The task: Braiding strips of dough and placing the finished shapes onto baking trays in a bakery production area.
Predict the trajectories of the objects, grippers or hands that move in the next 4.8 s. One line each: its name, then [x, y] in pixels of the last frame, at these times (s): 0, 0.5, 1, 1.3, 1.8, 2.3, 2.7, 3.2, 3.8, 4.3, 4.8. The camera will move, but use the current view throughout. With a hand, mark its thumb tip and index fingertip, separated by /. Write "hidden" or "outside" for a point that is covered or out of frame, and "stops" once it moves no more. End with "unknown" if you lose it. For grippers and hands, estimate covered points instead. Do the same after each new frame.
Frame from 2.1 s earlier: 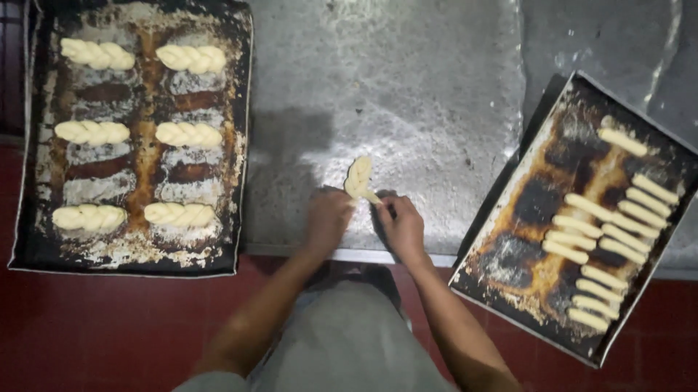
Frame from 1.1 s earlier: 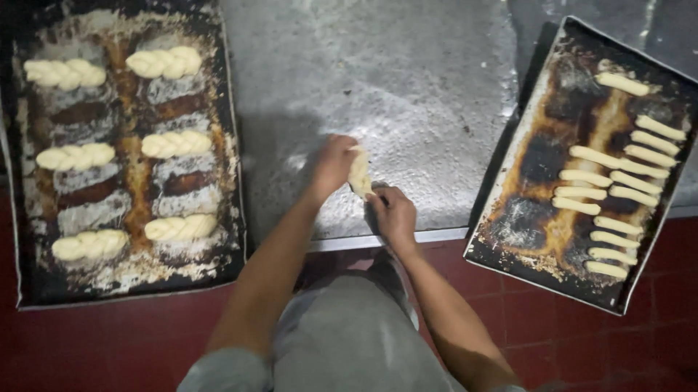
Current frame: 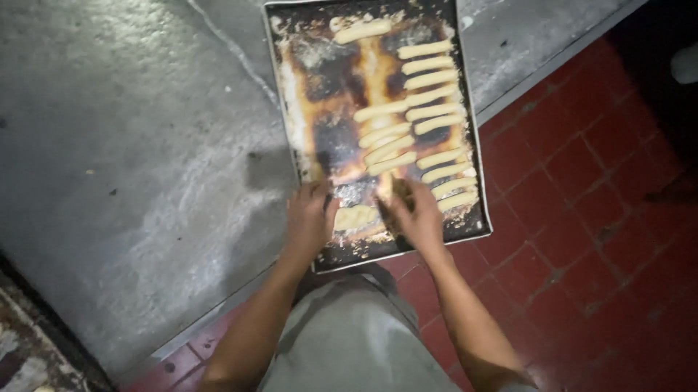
braided dough piece: hidden hidden hidden hidden hidden hidden hidden hidden [155, 236] [140, 251] [145, 250]
dough strip: [392, 163] [440, 184] [507, 172] hidden hidden hidden hidden hidden hidden hidden hidden
dough strip: [389, 150] [370, 146] [368, 178] [367, 193] hidden hidden hidden hidden hidden hidden hidden
dough strip: [457, 201] [457, 201] [457, 201] [449, 197] [294, 224] [154, 238] hidden hidden hidden hidden hidden
left hand: [343, 196]/[331, 185] [361, 141]/[357, 133] [397, 169]/[383, 163] [430, 200]/[422, 190] [273, 244]/[270, 230] [151, 282]/[156, 270] [160, 220]/[151, 218] [169, 240]/[169, 230] [163, 255]/[142, 249] [177, 245]/[182, 238] [174, 263]/[170, 261]
right hand: [386, 201]/[399, 176] [460, 164]/[461, 154] [488, 162]/[489, 162] [473, 189]/[474, 185] [305, 222]/[303, 206] [166, 275]/[165, 242] [216, 236]/[218, 215] [220, 241]/[229, 233] [225, 241]/[232, 232] [193, 269]/[202, 248] [208, 239]/[213, 232]

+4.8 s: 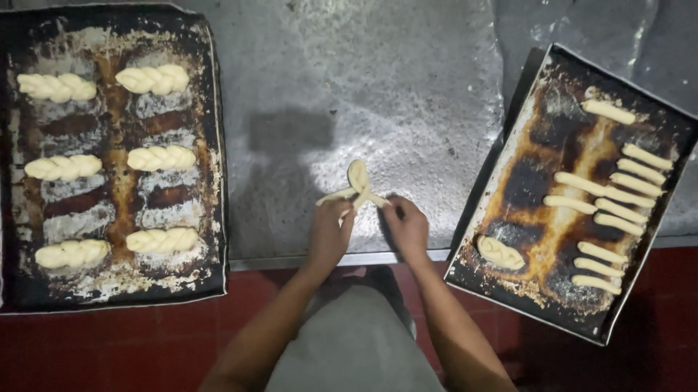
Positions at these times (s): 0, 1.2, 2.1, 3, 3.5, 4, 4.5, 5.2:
braided dough piece: [359, 183] [361, 192] [455, 200] [529, 197] stops
dough strip: [570, 204] [570, 204] [570, 204] [627, 248] [667, 300] [527, 238] hidden hidden
dough strip: [579, 183] [579, 183] [579, 183] [641, 163] hidden hidden hidden hidden
dough strip: [609, 112] [609, 112] [609, 112] [609, 112] [643, 108] [410, 170] [341, 189] [339, 188]
left hand: [354, 204]/[351, 200] [359, 223]/[359, 210] [449, 196]/[448, 185] [633, 146]/[627, 136] [626, 107]/[625, 97] [406, 176]/[399, 166] [325, 206]/[321, 199] [374, 172]/[375, 165]
right hand: [383, 201]/[386, 197] [362, 220]/[373, 219] [466, 213]/[483, 192] [679, 248]/[681, 241] [673, 281]/[667, 280] [526, 232]/[522, 225] [362, 177]/[358, 172] [370, 193]/[375, 182]

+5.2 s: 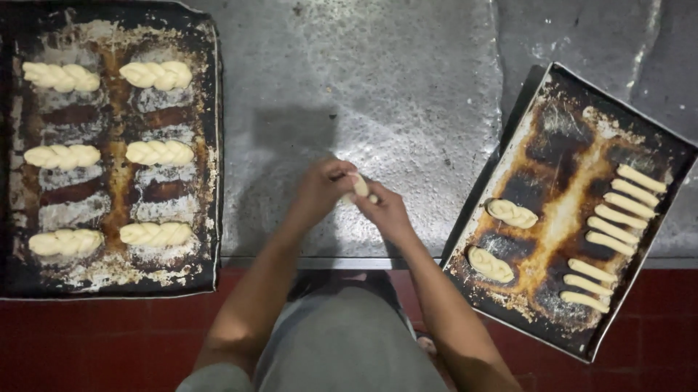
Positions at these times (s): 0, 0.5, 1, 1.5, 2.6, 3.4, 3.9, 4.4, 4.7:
braided dough piece: hidden hidden [352, 192] [341, 188] [343, 196] [344, 201] [381, 193] [560, 132] [561, 130]
left hand: [354, 180]/[355, 174] [353, 210]/[350, 200] [353, 181]/[337, 159] [316, 200]/[310, 195] [333, 223]/[333, 218] [329, 183]/[330, 175] [373, 190]/[371, 178] [554, 120]/[559, 110] [519, 216]/[515, 199]
right hand: [350, 201]/[355, 190] [390, 219]/[390, 205] [379, 212]/[392, 198] [346, 240]/[356, 223] [339, 243]/[346, 224] [360, 224]/[367, 220] [396, 204]/[406, 185] [573, 152]/[596, 133] [528, 230]/[540, 201]

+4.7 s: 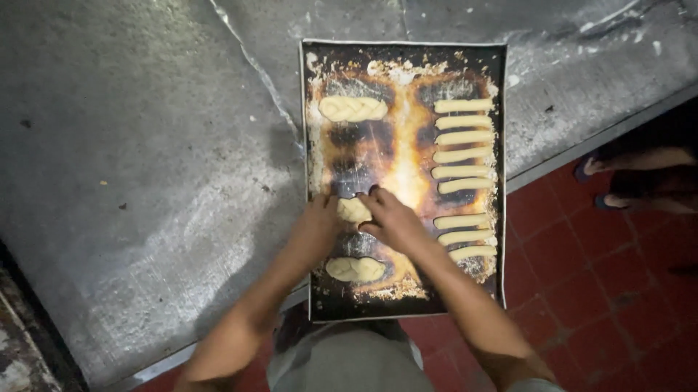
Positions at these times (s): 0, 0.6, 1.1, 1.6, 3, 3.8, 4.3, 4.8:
braided dough piece: [351, 210] [352, 194] [353, 180] stops
braided dough piece: hidden hidden hidden hidden hidden [203, 255] [179, 263] [183, 257]
dough strip: [464, 106] [464, 106] [490, 98] hidden hidden hidden hidden hidden
dough strip: [464, 122] [463, 122] [526, 127] hidden hidden hidden hidden hidden
dough strip: [465, 185] [465, 185] [465, 185] [463, 188] [141, 288] hidden hidden hidden
left hand: [345, 223]/[339, 203] [408, 142]/[401, 136] [468, 102]/[466, 96] [445, 196]/[438, 187] [174, 272]/[175, 256] [184, 235]/[161, 230] [189, 298]/[178, 286] [195, 280]/[188, 272]
right hand: [362, 231]/[361, 196] [489, 136]/[495, 131] [559, 128]/[563, 124] [481, 191]/[487, 186] [209, 293]/[208, 278] [235, 275]/[240, 266] [198, 309]/[205, 295] [198, 294]/[199, 278]

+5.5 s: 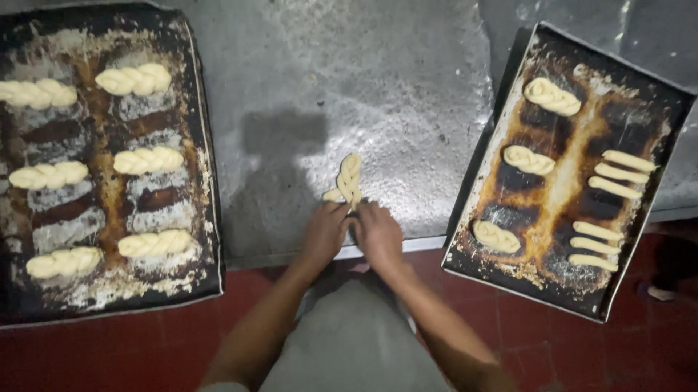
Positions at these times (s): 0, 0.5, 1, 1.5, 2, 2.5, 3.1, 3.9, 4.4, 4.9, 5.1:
braided dough piece: [349, 181] [351, 184] [353, 187] [389, 184] [626, 122] stops
dough strip: [628, 161] [628, 161] [628, 161] [628, 161] [628, 161] [654, 157] hidden hidden hidden hidden hidden
dough strip: [615, 188] [615, 188] [615, 188] [615, 188] [615, 188] [615, 188] [619, 187] [323, 177] hidden hidden hidden
left hand: [350, 217]/[349, 207] [344, 239]/[349, 229] [327, 174]/[325, 162] [388, 179]/[382, 171] [615, 114]/[616, 109] [636, 157]/[627, 149] [602, 191]/[601, 179] [305, 199]/[304, 189] [356, 152]/[351, 148] [349, 176]/[346, 169] [362, 161]/[346, 140]
right hand: [354, 218]/[358, 209] [349, 217]/[361, 205] [370, 211]/[382, 200] [402, 195]/[409, 179] [636, 141]/[653, 129] [657, 174]/[666, 171] [626, 209]/[633, 191] [342, 191]/[337, 156] [397, 203]/[405, 180] [390, 205]/[396, 199] [393, 191]/[403, 182]

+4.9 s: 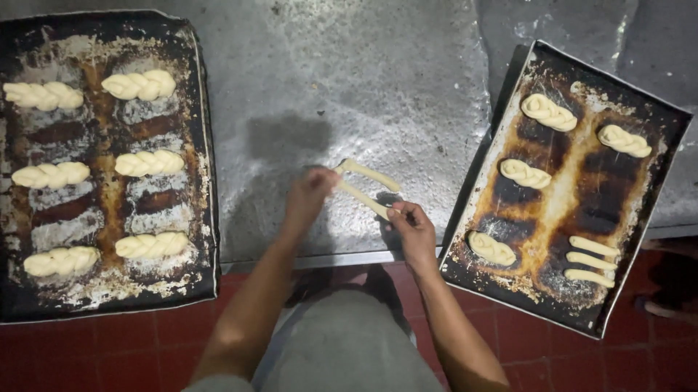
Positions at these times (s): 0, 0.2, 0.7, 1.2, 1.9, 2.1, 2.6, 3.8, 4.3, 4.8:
braided dough piece: hidden [358, 183] [350, 174] [343, 180] [346, 186] [345, 187] [349, 190] [586, 201] stops
dough strip: [594, 246] [594, 246] [594, 246] [594, 246] [594, 246] [594, 246] [594, 246] [594, 246] [617, 257] hidden
dough strip: [591, 261] [591, 261] [591, 261] [591, 261] [591, 261] [591, 261] [591, 261] [591, 261] [623, 295] [658, 333]
left hand: [342, 184]/[340, 177] [356, 169]/[342, 148] [309, 194]/[305, 188] [348, 196]/[338, 187] [336, 217]/[336, 208] [347, 231]/[353, 219] [350, 166]/[352, 157] [581, 196]/[584, 186] [613, 258]/[611, 250] [590, 284]/[574, 272]
right hand: [383, 214]/[389, 209] [386, 200]/[396, 192] [373, 218]/[380, 211] [348, 216]/[360, 204] [345, 232]/[349, 218] [347, 239]/[347, 226] [342, 219]/[352, 218] [609, 220]/[627, 208] [615, 265]/[623, 264] [624, 292]/[627, 281]

